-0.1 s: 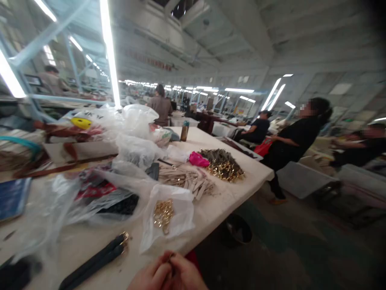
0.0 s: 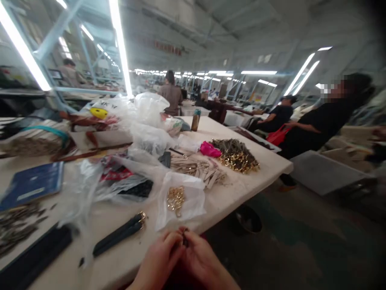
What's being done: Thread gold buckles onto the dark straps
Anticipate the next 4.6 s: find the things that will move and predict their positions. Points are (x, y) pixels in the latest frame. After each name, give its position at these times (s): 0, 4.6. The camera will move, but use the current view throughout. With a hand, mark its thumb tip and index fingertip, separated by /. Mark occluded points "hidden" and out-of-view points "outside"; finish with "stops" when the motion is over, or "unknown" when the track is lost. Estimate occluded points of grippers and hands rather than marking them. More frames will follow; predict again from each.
left hand: (180, 244)/(181, 247) outside/(78, 284)
right hand: (179, 232)/(175, 230) (127, 267)/(128, 270)

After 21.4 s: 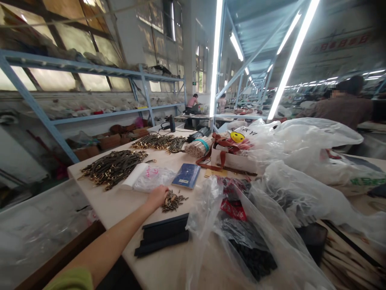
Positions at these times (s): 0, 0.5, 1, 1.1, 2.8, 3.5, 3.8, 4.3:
left hand: (167, 195)/(166, 194) (174, 199)/(172, 196) (177, 197)/(177, 197) (186, 214)/(186, 212) unknown

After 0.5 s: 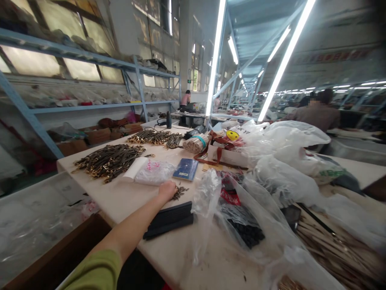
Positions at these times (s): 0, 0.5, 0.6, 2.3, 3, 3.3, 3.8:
left hand: (177, 189)/(174, 187) (181, 186)/(180, 186) (193, 198)/(192, 197) unknown

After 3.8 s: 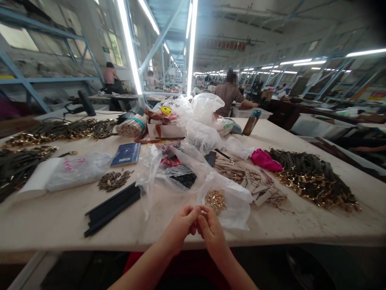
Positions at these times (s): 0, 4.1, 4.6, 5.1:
dark strap: hidden (113, 206) (167, 245) (168, 233)
left hand: (201, 208)/(197, 218) (121, 203)/(122, 203) (176, 234)/(179, 227) (174, 223)/(176, 213)
right hand: (200, 216)/(195, 210) (210, 239)/(205, 233) (198, 220)/(193, 219) (187, 186)/(185, 185)

